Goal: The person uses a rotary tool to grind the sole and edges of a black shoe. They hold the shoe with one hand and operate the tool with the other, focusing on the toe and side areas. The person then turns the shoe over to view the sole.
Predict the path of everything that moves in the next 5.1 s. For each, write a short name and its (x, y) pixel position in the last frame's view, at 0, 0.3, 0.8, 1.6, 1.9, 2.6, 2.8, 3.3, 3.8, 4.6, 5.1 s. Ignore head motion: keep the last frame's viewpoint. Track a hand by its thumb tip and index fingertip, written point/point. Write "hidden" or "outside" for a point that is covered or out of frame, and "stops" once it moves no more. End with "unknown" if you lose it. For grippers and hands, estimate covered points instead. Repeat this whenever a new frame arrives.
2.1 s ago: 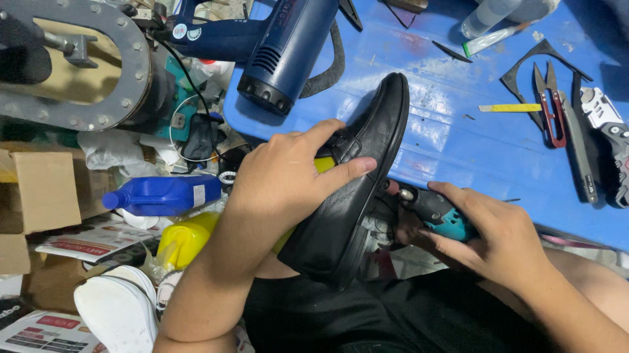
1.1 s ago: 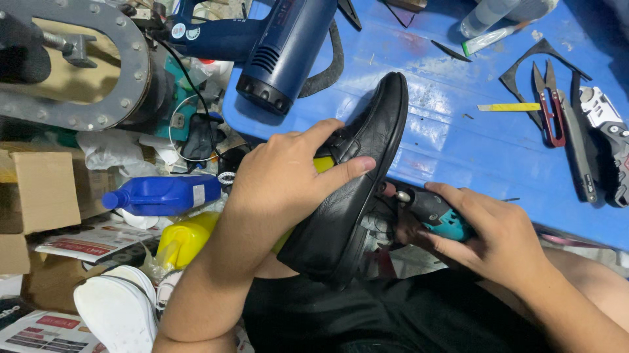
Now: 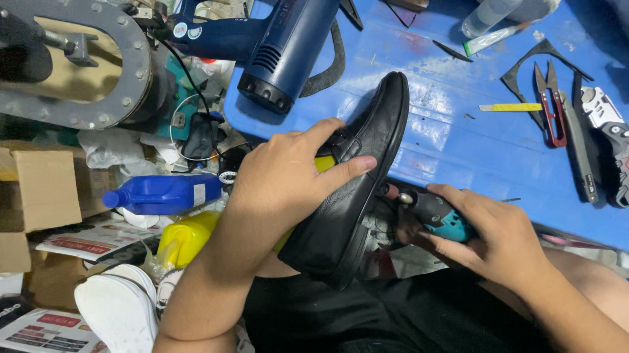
black leather loafer with yellow last: (351, 184) (350, 183) (351, 184) (345, 180) (337, 176) (345, 154) (358, 149) (338, 160) (342, 152) (435, 205) (470, 209)
teal and black rotary tool: (450, 223) (449, 222) (450, 222) (462, 215) (478, 204) (498, 193) (513, 176) (544, 143) (524, 147) (504, 109) (610, 148)
left hand: (373, 163)/(336, 125) (372, 163)/(337, 125) (372, 163)/(337, 124) (364, 157)/(336, 123) (354, 150)/(347, 99) (333, 138)/(350, 99) (350, 158)/(352, 107) (460, 245)/(446, 150) (378, 201)/(371, 93) (456, 240)/(412, 117) (503, 261)/(476, 115)
right hand: (428, 241)/(435, 185) (428, 239)/(434, 185) (427, 238)/(434, 185) (440, 236)/(452, 181) (453, 225)/(476, 171) (472, 212)/(487, 161) (510, 168)/(497, 137) (535, 126)/(507, 114) (460, 158)/(515, 109) (468, 140)/(504, 80) (487, 235)/(457, 179)

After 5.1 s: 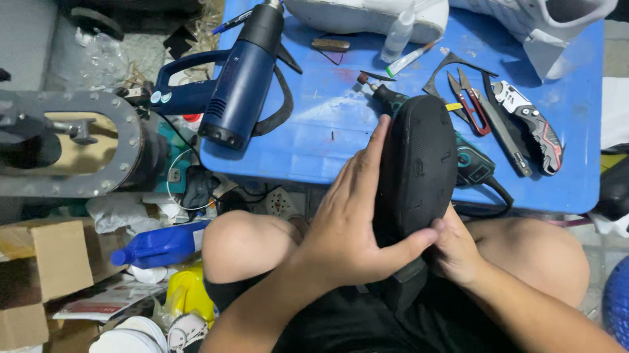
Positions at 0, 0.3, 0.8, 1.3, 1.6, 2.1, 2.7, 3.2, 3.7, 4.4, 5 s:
black leather loafer with yellow last: (411, 201) (408, 214) (414, 238) (410, 240) (415, 238) (419, 232) (403, 224) (365, 212) (382, 217) (400, 202) (401, 199)
left hand: (429, 238)/(371, 124) (428, 236)/(377, 127) (424, 197)/(385, 139) (407, 192)/(374, 143) (424, 223)/(383, 142) (440, 257)/(405, 150) (414, 219)/(403, 165) (307, 164)/(343, 131) (288, 142)/(326, 107) (392, 222)/(301, 107) (379, 213)/(309, 109)
right hand: (436, 223)/(413, 179) (446, 219)/(416, 185) (451, 221)/(411, 206) (445, 221)/(406, 207) (457, 234)/(404, 203) (465, 249)/(413, 198) (419, 265)/(419, 200) (430, 243)/(405, 182) (449, 227)/(407, 210) (470, 232)/(434, 196) (465, 240)/(449, 194)

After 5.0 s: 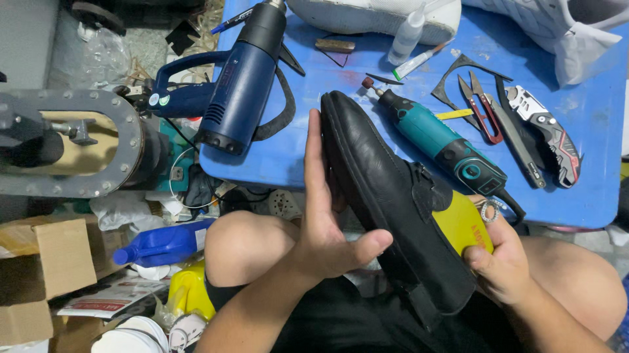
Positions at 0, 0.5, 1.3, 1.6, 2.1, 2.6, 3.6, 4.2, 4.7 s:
black leather loafer with yellow last: (405, 209) (411, 199) (431, 171) (420, 176) (417, 205) (399, 204) (393, 199) (338, 200) (336, 138)
left hand: (381, 231)/(309, 116) (399, 250)/(319, 119) (296, 140)/(316, 112) (340, 188)/(306, 130) (307, 194)/(293, 165) (289, 180)/(283, 168) (319, 257)/(287, 165) (254, 178)/(229, 134) (344, 160)/(306, 78)
right hand: (472, 251)/(457, 201) (469, 251)/(473, 204) (514, 157)/(513, 121) (480, 137)/(471, 122) (506, 150)/(448, 128) (509, 145)/(421, 166) (470, 140)/(417, 170) (434, 247)/(403, 191) (437, 188)/(439, 156)

